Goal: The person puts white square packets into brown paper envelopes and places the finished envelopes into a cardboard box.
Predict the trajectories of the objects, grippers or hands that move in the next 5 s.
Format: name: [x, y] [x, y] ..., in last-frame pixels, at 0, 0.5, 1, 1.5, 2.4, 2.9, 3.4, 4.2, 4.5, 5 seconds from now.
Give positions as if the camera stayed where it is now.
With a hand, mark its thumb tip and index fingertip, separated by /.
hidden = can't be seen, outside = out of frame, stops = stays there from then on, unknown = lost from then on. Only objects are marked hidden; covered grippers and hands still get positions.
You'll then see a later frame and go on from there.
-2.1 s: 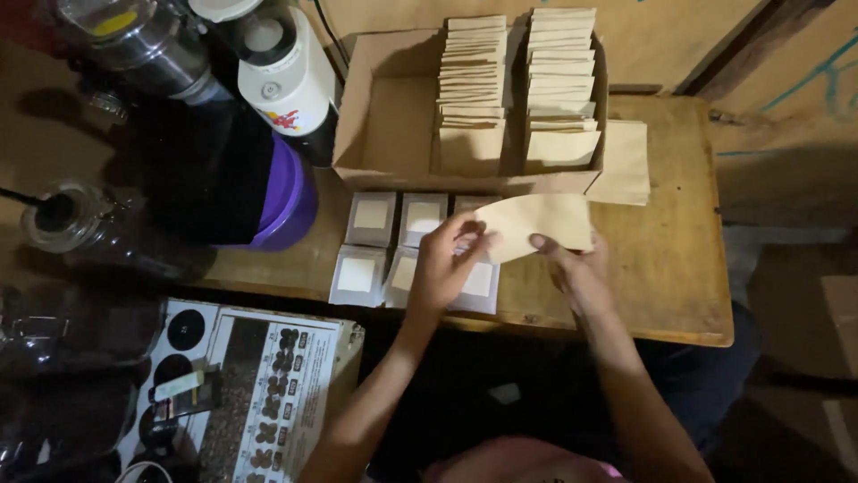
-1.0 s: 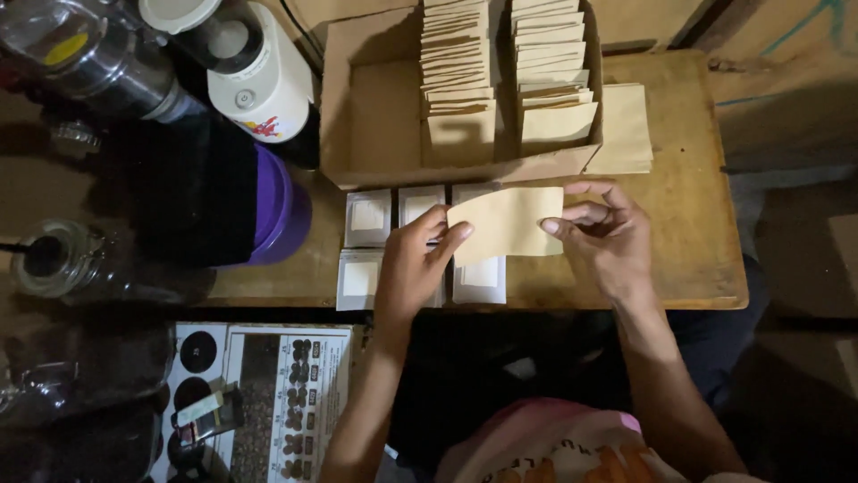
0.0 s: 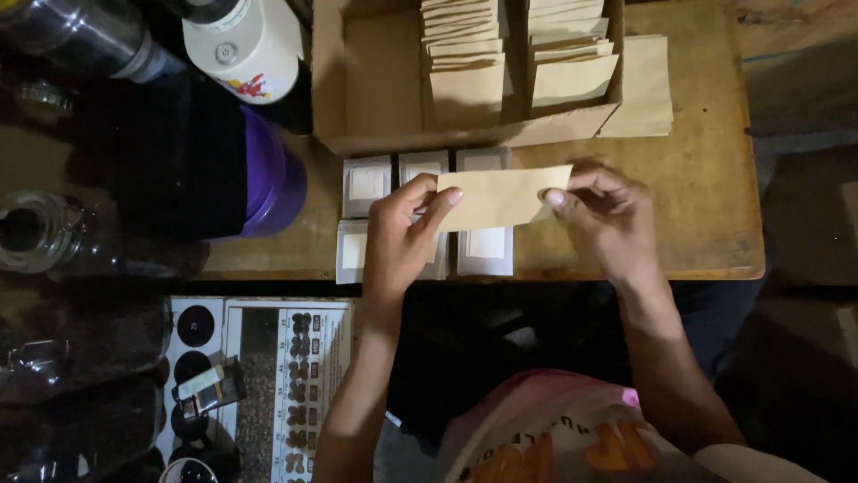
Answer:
brown paper envelope: [504, 197] [506, 194] [507, 202] [513, 202] [516, 202] [516, 180] [459, 202] [401, 176] stops
white square packet: [485, 248] [485, 248] [485, 248] [485, 248] [485, 248] [485, 248] [485, 248] [485, 248] [492, 240] [527, 236]
left hand: [449, 196]/[448, 208] [455, 195]/[459, 204] [452, 198]/[445, 222] [472, 211]/[472, 201] [453, 200]/[461, 210] [446, 182]/[398, 140] [401, 205]/[388, 132] [396, 183]/[362, 139] [395, 181]/[358, 134] [393, 177]/[364, 141]
right hand: [547, 196]/[557, 190] [528, 202]/[539, 196] [533, 204]/[533, 205] [546, 212]/[536, 195] [560, 218]/[541, 188] [544, 237]/[538, 189] [494, 258]/[486, 238] [478, 256]/[519, 228] [490, 260]/[518, 219] [530, 249]/[532, 230]

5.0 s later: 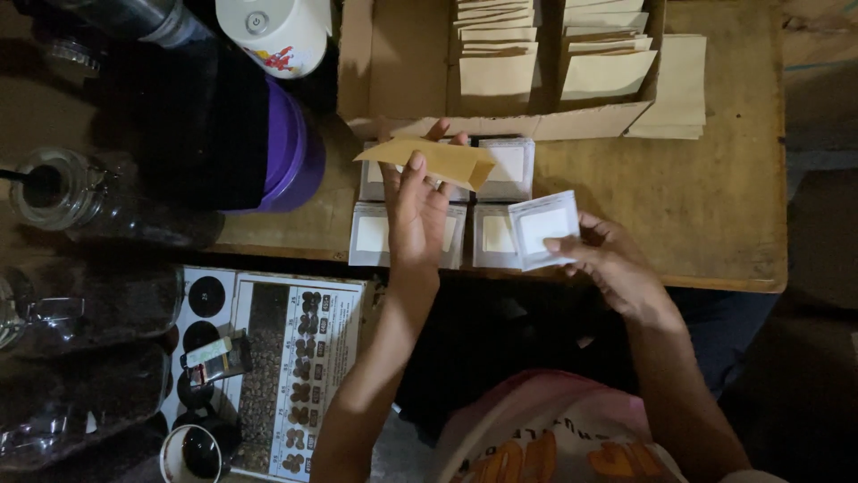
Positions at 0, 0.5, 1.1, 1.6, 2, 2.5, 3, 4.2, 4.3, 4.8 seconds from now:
brown paper envelope: [428, 161] [448, 168] [468, 176] [468, 176] [475, 180] [511, 179] [508, 201] outside outside outside
white square packet: [544, 229] [563, 213] [553, 221] [539, 214] hidden hidden hidden hidden hidden hidden
left hand: [417, 158]/[389, 119] [441, 166]/[409, 126] [485, 179]/[417, 127] [470, 173]/[429, 137] [479, 174]/[439, 146] [481, 175]/[462, 151] [507, 199]/[492, 169] outside outside outside
right hand: [548, 242]/[550, 224] [548, 214]/[569, 203] [536, 202]/[535, 196] [536, 207]/[535, 198] [533, 220]/[523, 196] [524, 198]/[536, 191] [523, 214]/[521, 183] outside outside outside

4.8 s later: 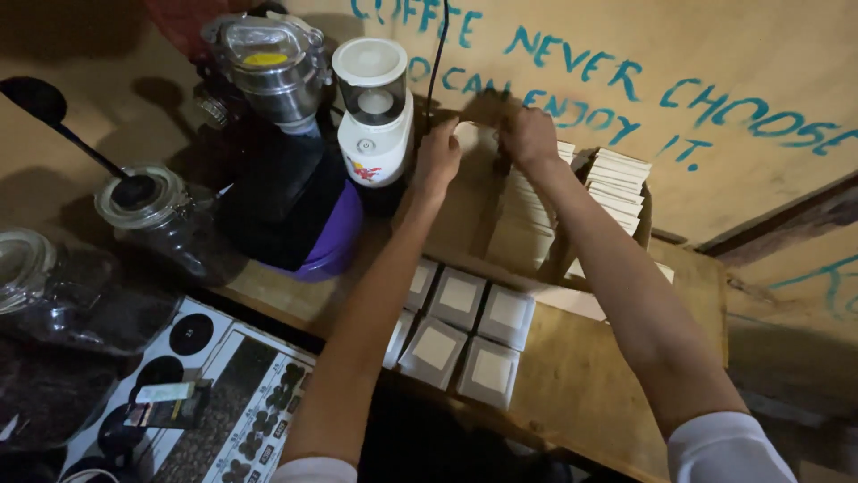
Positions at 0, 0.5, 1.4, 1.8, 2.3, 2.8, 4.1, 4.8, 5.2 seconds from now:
brown paper envelope: [661, 272] [661, 272] [661, 272] [661, 272] [661, 272] [687, 306] [626, 334] stops
left hand: [453, 133]/[457, 116] [453, 138]/[455, 112] [456, 140]/[457, 116] [470, 173]/[478, 150] [497, 243]/[501, 225] [508, 268]/[514, 251] [535, 331]/[530, 313] [527, 333]/[527, 322] [533, 335]/[531, 324]
right hand: [508, 127]/[514, 131] [507, 128]/[512, 122] [509, 116]/[505, 114] [632, 146]/[620, 156] [665, 296]/[684, 303] [660, 308]/[692, 308] [606, 342]/[634, 319] [595, 347]/[624, 346] [594, 348]/[621, 342]

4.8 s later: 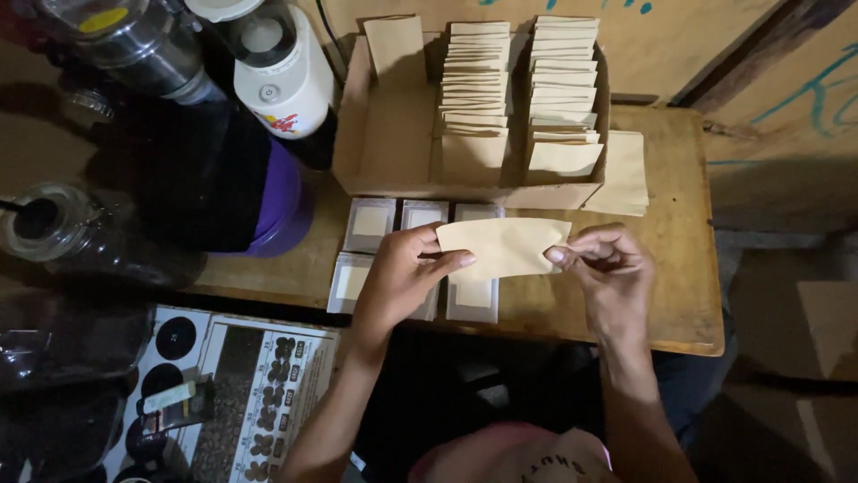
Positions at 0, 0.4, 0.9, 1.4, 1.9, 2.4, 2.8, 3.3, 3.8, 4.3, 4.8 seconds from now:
brown paper envelope: [504, 247] [513, 245] [513, 245] [519, 250] [521, 256] [499, 263] [477, 247] [442, 255] [399, 240] [394, 235] [402, 229]
white square packet: [472, 295] [472, 295] [472, 295] [472, 295] [472, 295] [472, 295] [472, 295] [472, 295] [472, 295] [478, 294] [502, 297]
left hand: [469, 258]/[470, 246] [476, 258]/[474, 247] [464, 252]/[469, 241] [473, 257]/[477, 248] [475, 264]/[474, 250] [461, 245]/[466, 239] [469, 236]/[404, 190] [444, 239]/[382, 191] [429, 229]/[373, 190] [422, 222]/[372, 180] [417, 215]/[369, 181]
right hand: [548, 250]/[576, 241] [546, 252]/[572, 239] [542, 253]/[542, 258] [564, 247]/[559, 247] [566, 248]/[547, 232] [561, 257]/[547, 242] [516, 268]/[516, 239] [492, 283]/[478, 260] [507, 269]/[503, 261] [474, 310]/[508, 286] [498, 303]/[504, 288]

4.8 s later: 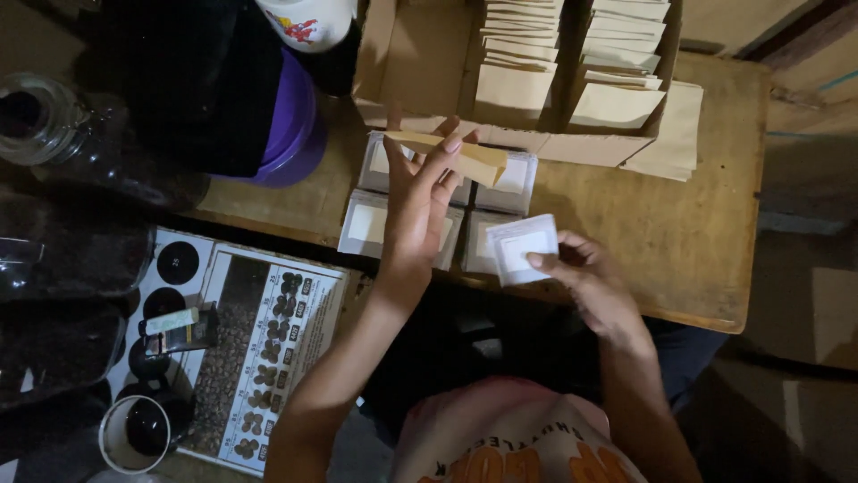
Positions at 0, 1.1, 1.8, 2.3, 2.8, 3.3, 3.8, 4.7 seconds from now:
brown paper envelope: [449, 154] [476, 166] [482, 175] [502, 191] [538, 180] [526, 158] [480, 68] outside
white square packet: [524, 250] [560, 206] [551, 209] hidden hidden hidden hidden hidden
left hand: [458, 144]/[398, 101] [494, 160]/[420, 119] [503, 171]/[442, 131] [526, 186]/[462, 147] [525, 184]/[518, 157] [504, 172]/[492, 155] [439, 26]/[437, 21] outside
right hand: [526, 255]/[532, 240] [554, 216]/[554, 198] [552, 214]/[560, 206] [530, 226]/[592, 175] [584, 189]/[640, 131] [560, 161]/[579, 154] [531, 42]/[529, 27] outside

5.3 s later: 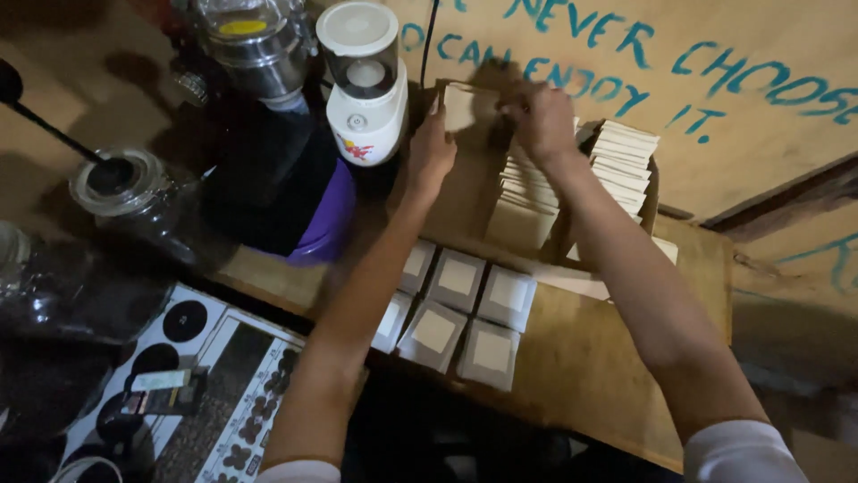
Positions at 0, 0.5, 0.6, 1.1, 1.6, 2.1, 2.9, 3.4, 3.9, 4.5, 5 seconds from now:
brown paper envelope: [664, 252] [664, 252] [664, 252] [664, 252] [740, 287] [710, 335] [625, 339] [619, 339] [620, 334] [628, 320] [628, 331]
left hand: [446, 133]/[446, 106] [459, 191]/[457, 159] [461, 204]/[460, 175] [486, 241]/[485, 217] [501, 261]/[502, 233] [569, 319]/[566, 281] [535, 310]/[514, 322] [521, 312]/[512, 320] [540, 314]/[524, 319] [546, 316]/[534, 311] [537, 308]/[527, 315]
right hand: [523, 111]/[504, 109] [692, 193]/[708, 185] [708, 229]/[726, 224] [651, 285]/[682, 286] [718, 296]/[714, 294] [602, 318]/[627, 317] [604, 349]/[640, 344] [605, 354]/[621, 348] [603, 352]/[603, 347] [608, 342]/[600, 330] [615, 340]/[594, 321]

